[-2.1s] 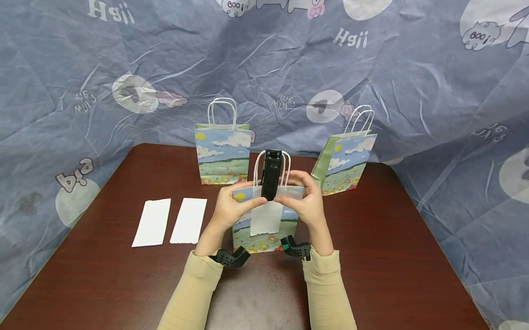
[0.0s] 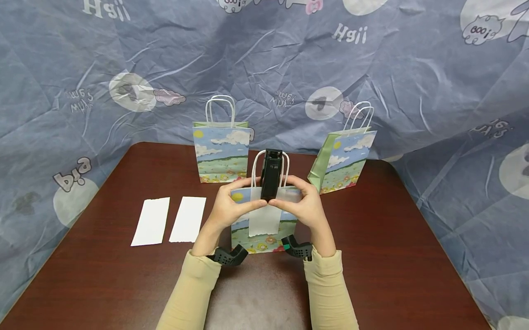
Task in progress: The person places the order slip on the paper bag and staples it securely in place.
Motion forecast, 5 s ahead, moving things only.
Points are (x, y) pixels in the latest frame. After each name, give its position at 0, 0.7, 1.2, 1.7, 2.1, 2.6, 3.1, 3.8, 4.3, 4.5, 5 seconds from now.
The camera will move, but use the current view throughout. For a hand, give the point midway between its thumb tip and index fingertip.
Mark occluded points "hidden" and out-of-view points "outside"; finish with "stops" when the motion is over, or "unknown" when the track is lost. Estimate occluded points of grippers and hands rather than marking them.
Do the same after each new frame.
black stapler: (271, 174) (271, 176) (273, 179) (277, 178) (284, 175) (295, 169) (306, 163) (314, 167) (325, 176) (328, 178) (334, 183)
landscape-print paper bag with order slip: (264, 219) (265, 219) (265, 219) (264, 219) (264, 217) (261, 211) (254, 202) (252, 200) (252, 200) (251, 200) (247, 197)
left hand: (267, 191) (266, 189) (268, 190) (263, 189) (255, 190) (249, 183) (242, 177) (239, 175) (235, 179) (231, 181) (230, 181)
right hand: (280, 191) (288, 187) (282, 188) (282, 189) (284, 184) (297, 179) (309, 173) (322, 176) (332, 184) (335, 186) (345, 189)

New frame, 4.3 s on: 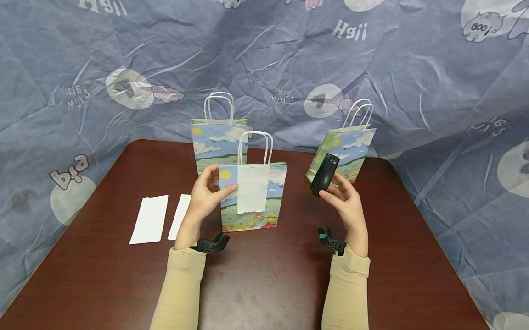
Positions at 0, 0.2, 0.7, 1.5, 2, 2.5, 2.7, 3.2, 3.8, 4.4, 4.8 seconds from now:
black stapler: (324, 174) (327, 176) (333, 181) (340, 189) (346, 193) (347, 197) (348, 198) (347, 199) (340, 200) stops
landscape-print paper bag with order slip: (251, 198) (250, 198) (246, 195) (236, 188) (231, 181) (223, 177) (218, 176) (200, 171) (172, 166) (150, 162) (150, 160)
left hand: (234, 178) (230, 179) (229, 179) (214, 173) (206, 168) (198, 165) (193, 164) (174, 161) (144, 159) (121, 162) (123, 159)
right hand: (332, 182) (335, 184) (344, 187) (352, 193) (356, 196) (357, 198) (356, 199) (356, 200) (362, 200) stops

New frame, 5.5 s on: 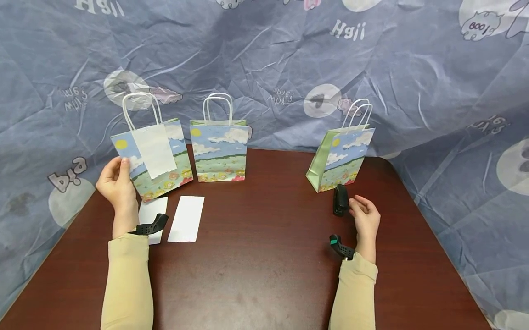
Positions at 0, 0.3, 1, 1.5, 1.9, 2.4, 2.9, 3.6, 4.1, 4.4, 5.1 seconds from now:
left hand: (129, 156) (129, 155) (132, 158) (145, 168) (150, 173) (157, 179) (178, 192) (190, 207) (194, 212) stops
right hand: (358, 198) (358, 197) (357, 198) (357, 198) (359, 196) (353, 189) (338, 184) (298, 182) (280, 181) (272, 178) (254, 172)

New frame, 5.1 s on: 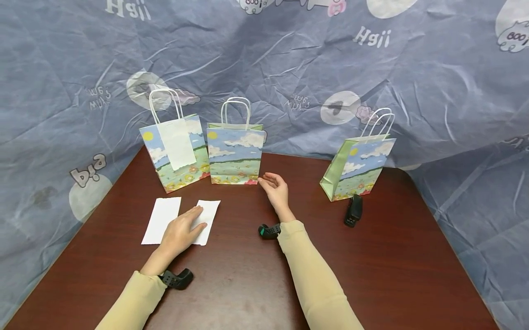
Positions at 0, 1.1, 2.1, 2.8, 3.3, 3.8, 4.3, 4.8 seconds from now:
landscape-print paper bag: (236, 155) (235, 156) (241, 165) (247, 174) (252, 180) (253, 185) (259, 193) (264, 203)
white paper order slip: (203, 221) (203, 221) (220, 222) (234, 199) (244, 192) (251, 192) (256, 192) (261, 199)
left hand: (209, 216) (205, 213) (219, 204) (231, 190) (240, 186) (246, 185) (249, 186) (256, 188)
right hand: (268, 177) (262, 174) (269, 184) (276, 193) (280, 200) (282, 198) (285, 192) (290, 188)

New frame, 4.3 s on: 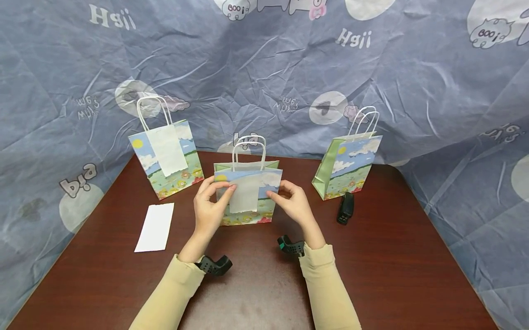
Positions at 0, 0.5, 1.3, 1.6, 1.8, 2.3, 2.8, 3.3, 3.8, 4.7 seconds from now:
landscape-print paper bag: (247, 194) (252, 203) (261, 212) (263, 213) (264, 214) stops
white paper order slip: (245, 193) (250, 200) (258, 207) (262, 209) (263, 210) stops
left hand: (238, 187) (245, 190) (253, 196) (251, 196) (250, 194) (251, 189) (252, 189) (256, 191) stops
right hand: (275, 192) (279, 187) (286, 192) (289, 195) (289, 196) (291, 198) (291, 198) (290, 197) (292, 196) (340, 185)

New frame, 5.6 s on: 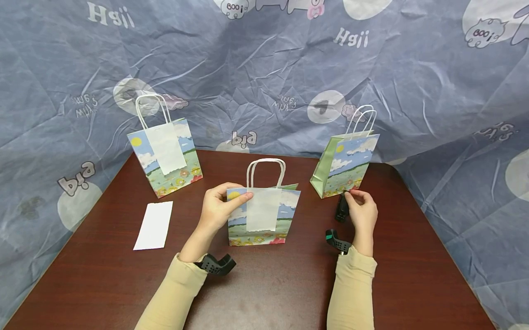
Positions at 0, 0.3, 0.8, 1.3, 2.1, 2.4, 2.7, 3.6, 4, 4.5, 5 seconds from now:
black stapler: (343, 206) (342, 206) (342, 206) (343, 205) (348, 204) (348, 202) (347, 198) (351, 184) (352, 181) (338, 179) (327, 179)
right hand: (355, 191) (356, 194) (353, 197) (354, 196) (356, 199) (357, 196) (357, 192) (360, 178) (361, 174) (346, 173) (335, 173)

